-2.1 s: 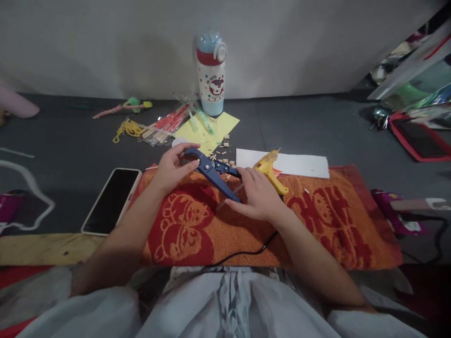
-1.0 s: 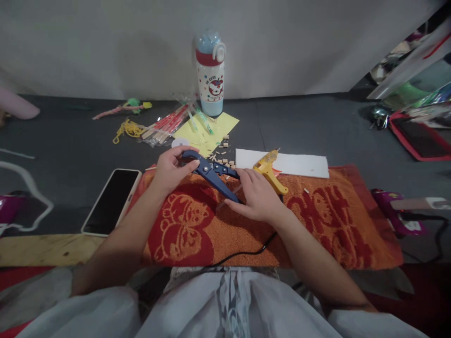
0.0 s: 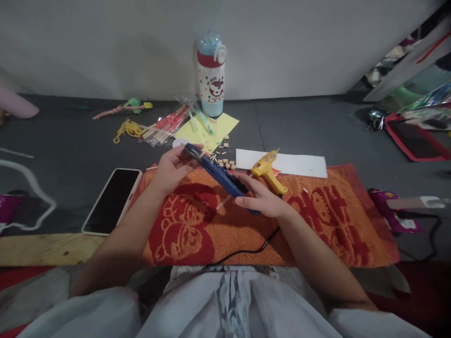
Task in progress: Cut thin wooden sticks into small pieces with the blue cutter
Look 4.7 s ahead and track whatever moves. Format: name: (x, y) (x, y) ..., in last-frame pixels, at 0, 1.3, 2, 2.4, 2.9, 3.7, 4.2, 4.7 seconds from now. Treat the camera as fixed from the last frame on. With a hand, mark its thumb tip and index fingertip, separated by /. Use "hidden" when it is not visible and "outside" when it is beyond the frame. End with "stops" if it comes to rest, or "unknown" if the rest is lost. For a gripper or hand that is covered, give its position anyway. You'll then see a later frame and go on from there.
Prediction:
left hand: (201, 161)/(202, 148) (200, 161)/(201, 166) (199, 159)/(199, 167) (193, 162)/(198, 159) (194, 160)/(200, 159) (197, 163)/(199, 168) (199, 162)/(198, 167) (199, 167)/(193, 173)

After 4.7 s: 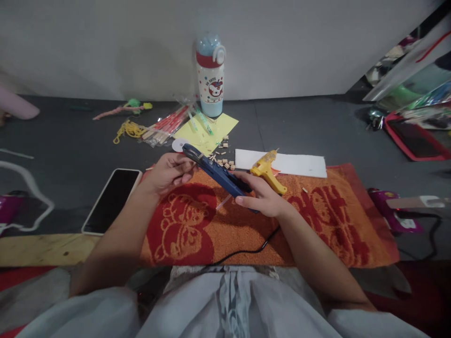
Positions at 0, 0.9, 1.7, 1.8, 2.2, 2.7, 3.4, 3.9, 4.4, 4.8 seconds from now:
blue cutter: (215, 172) (217, 167) (218, 167) (218, 167) (218, 168) (218, 168) (216, 163) (213, 165) (214, 163) (217, 165)
short thin wooden stick: (185, 163) (190, 158) (191, 163) (192, 163) (191, 163) (191, 163) (196, 148) (193, 152) (194, 150) (195, 156)
left hand: (198, 167)/(192, 173) (201, 160)/(197, 165) (193, 163)/(195, 175) (192, 164)/(195, 174) (189, 165)/(193, 174) (193, 164)/(192, 176) (226, 179)/(225, 170) (224, 178)/(223, 170) (223, 175)/(222, 173) (195, 158)/(195, 159)
right hand: (234, 200)/(225, 173) (233, 192)/(228, 175) (233, 194)/(230, 173) (234, 194)/(230, 173) (234, 193)/(228, 175) (234, 192)/(228, 175) (227, 187)/(221, 174) (222, 189)/(217, 173) (225, 186)/(220, 175) (227, 185)/(225, 174)

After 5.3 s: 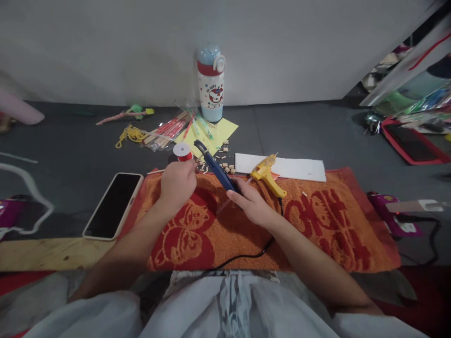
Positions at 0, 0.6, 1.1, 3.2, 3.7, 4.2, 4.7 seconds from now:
blue cutter: (217, 170) (218, 169) (223, 167) (224, 165) (223, 165) (225, 164) (226, 163)
short thin wooden stick: (196, 163) (196, 163) (195, 163) hidden (169, 186) (198, 155) (192, 150)
right hand: (227, 191)/(224, 184) (231, 188)/(228, 181) (234, 183)/(230, 184) (236, 184)/(234, 186) stops

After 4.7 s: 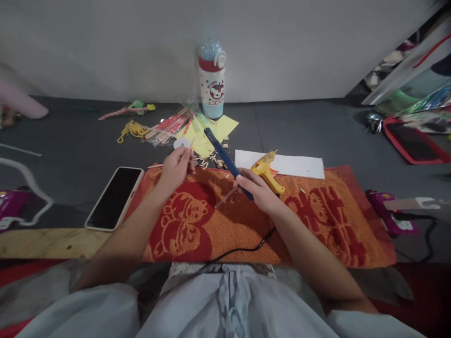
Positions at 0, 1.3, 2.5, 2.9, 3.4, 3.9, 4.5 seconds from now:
blue cutter: (225, 158) (218, 168) (220, 163) (215, 162) (213, 165) stops
short thin wooden stick: (192, 145) (195, 157) (198, 150) (196, 147) (194, 150) (194, 151) (191, 154)
left hand: (191, 149)/(193, 158) (201, 160)/(197, 169) (197, 154)/(198, 164) (228, 183)/(228, 177) (228, 179)/(224, 175) stops
right hand: (235, 177)/(232, 179) (228, 188)/(223, 173) (229, 183)/(225, 175) (225, 186)/(219, 176) (221, 188)/(215, 181) stops

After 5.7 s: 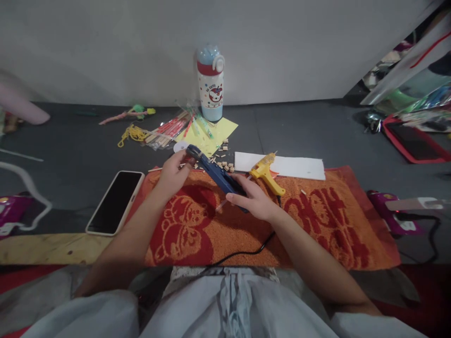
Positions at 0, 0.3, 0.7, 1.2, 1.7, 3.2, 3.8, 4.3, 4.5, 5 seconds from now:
blue cutter: (216, 175) (213, 175) (213, 176) (216, 174) (215, 176) (212, 184) (212, 184) (213, 183) (216, 176) (217, 177)
left hand: (198, 160)/(198, 156) (199, 161)/(199, 155) (197, 164)/(194, 155) (194, 163)/(195, 163) (190, 165)/(194, 170) (197, 169)/(196, 161) (199, 168)/(195, 161) (198, 168)/(196, 161) (199, 165)/(197, 164) (197, 166)/(197, 169)
right hand: (225, 195)/(222, 176) (226, 200)/(220, 178) (228, 200)/(219, 181) (225, 198)/(224, 175) (224, 203)/(224, 176) (230, 224)/(219, 182) (230, 213)/(220, 188) (227, 218)/(220, 187) (227, 211)/(222, 178) (227, 208)/(226, 175)

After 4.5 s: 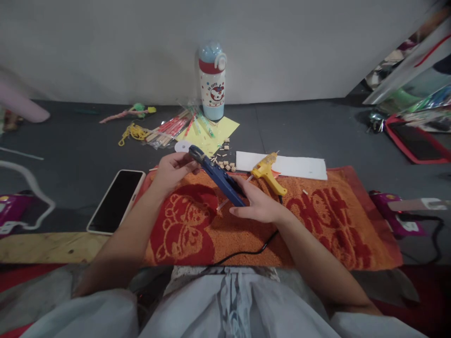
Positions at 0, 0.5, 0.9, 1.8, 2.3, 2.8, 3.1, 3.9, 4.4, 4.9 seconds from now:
blue cutter: (218, 176) (219, 177) (219, 176) (219, 173) (219, 173) (218, 174) (217, 174) (222, 164) (217, 166) (216, 166)
short thin wooden stick: hidden (192, 163) (192, 163) (193, 160) (193, 160) (193, 162) (191, 162) (202, 147) (199, 149) (198, 150)
left hand: (201, 164)/(198, 163) (198, 165)/(198, 168) (199, 165)/(198, 170) (197, 163)/(197, 165) (197, 163)/(198, 165) (198, 163)/(199, 167) (196, 164)/(196, 173) (223, 175)/(223, 175) (232, 186)/(228, 175) (231, 186)/(229, 177)
right hand: (229, 210)/(224, 177) (229, 208)/(227, 175) (231, 207)/(228, 175) (229, 203)/(226, 176) (229, 202)/(226, 176) (228, 206)/(226, 178) (229, 206)/(224, 178) (223, 196)/(222, 176) (218, 200)/(218, 177) (219, 200)/(218, 177)

